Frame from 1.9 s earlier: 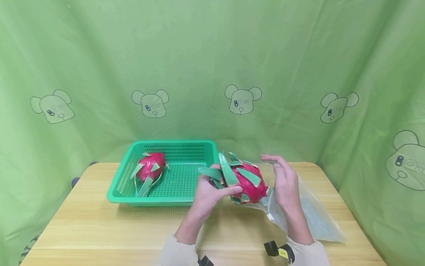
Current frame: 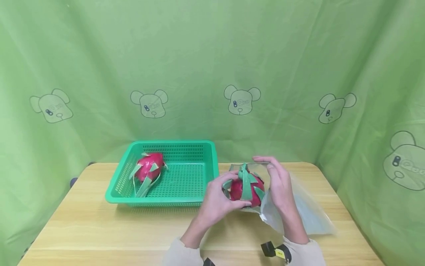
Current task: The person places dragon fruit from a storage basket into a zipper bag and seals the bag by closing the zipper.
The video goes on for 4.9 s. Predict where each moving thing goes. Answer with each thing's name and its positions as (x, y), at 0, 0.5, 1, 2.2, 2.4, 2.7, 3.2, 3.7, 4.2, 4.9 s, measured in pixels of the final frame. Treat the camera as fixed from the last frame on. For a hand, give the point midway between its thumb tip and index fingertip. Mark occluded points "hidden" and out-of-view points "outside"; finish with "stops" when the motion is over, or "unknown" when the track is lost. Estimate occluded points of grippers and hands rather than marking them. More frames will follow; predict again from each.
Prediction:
red dragon fruit with green leaves: (247, 189) (246, 189) (236, 184) (246, 192) (248, 192) (251, 195) (251, 195) (250, 193) (251, 194) (253, 196)
clear plastic zipper bag: (297, 203) (293, 200) (279, 190) (264, 192) (265, 192) (263, 191) (262, 188) (262, 187) (262, 186) (259, 184)
left hand: (257, 190) (257, 189) (248, 180) (261, 194) (261, 195) (261, 196) (265, 199) (258, 194) (261, 194) (266, 197)
right hand: (272, 160) (266, 161) (259, 172) (271, 173) (272, 174) (274, 176) (278, 177) (280, 180) (284, 184) (287, 184)

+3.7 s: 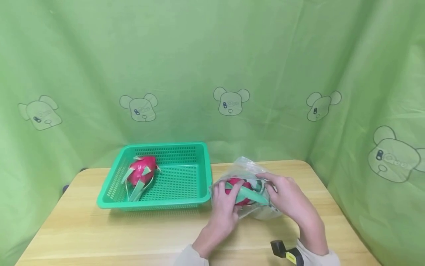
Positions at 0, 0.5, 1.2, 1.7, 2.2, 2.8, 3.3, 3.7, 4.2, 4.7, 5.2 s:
red dragon fruit with green leaves: (242, 192) (243, 193) (245, 195) (247, 199) (248, 197) (250, 203) (251, 203) (249, 201) (252, 202) (248, 201) (251, 206)
clear plastic zipper bag: (253, 186) (253, 185) (250, 183) (249, 183) (250, 182) (251, 185) (251, 184) (247, 181) (249, 183) (263, 203) (265, 205)
left hand: (249, 193) (253, 192) (258, 195) (254, 196) (254, 193) (256, 200) (260, 201) (258, 197) (263, 200) (250, 193) (258, 196)
right hand: (270, 178) (274, 182) (276, 182) (276, 184) (278, 182) (276, 184) (276, 185) (282, 186) (287, 184) (288, 185) (285, 180)

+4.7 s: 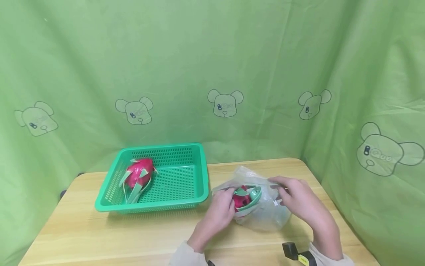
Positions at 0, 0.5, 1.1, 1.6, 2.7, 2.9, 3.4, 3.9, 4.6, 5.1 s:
clear plastic zipper bag: (258, 200) (260, 202) (260, 201) (260, 201) (262, 201) (261, 200) (261, 201) (260, 200) (255, 197) (253, 189)
left hand: (246, 191) (254, 194) (245, 194) (230, 188) (236, 188) (236, 185) (236, 183) (236, 179) (232, 173) (233, 162)
right hand: (282, 182) (278, 178) (282, 177) (283, 176) (284, 175) (285, 175) (288, 174) (293, 171) (291, 167) (293, 157)

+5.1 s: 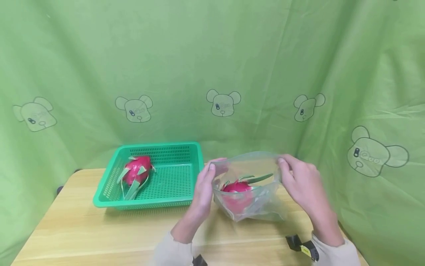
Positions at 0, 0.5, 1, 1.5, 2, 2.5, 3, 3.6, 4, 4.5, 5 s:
clear plastic zipper bag: (248, 187) (248, 185) (252, 175) (250, 174) (253, 178) (255, 175) stops
left hand: (230, 161) (230, 148) (234, 135) (235, 126) (244, 130) (249, 133) (243, 129) (240, 139) (237, 139) (238, 138) (216, 143)
right hand: (288, 157) (291, 151) (300, 141) (297, 144) (278, 138) (282, 132) (287, 125) (290, 129) (297, 128) stops

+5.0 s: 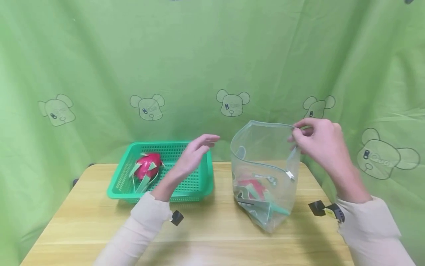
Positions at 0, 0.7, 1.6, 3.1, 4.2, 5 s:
left hand: (225, 141) (205, 140) (191, 137) (169, 143) (164, 158) (164, 163)

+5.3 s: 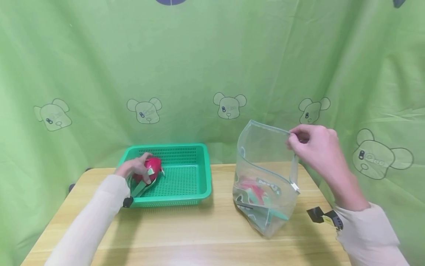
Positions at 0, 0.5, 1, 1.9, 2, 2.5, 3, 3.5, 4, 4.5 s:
red dragon fruit with green leaves: (149, 170) (149, 170) (151, 171) (152, 171) (152, 171) (150, 168) (147, 158) (143, 149) (139, 142) (134, 139)
left hand: (163, 167) (161, 167) (160, 168) (161, 170) (161, 170) (159, 167) (156, 158) (151, 149) (149, 145) (144, 144)

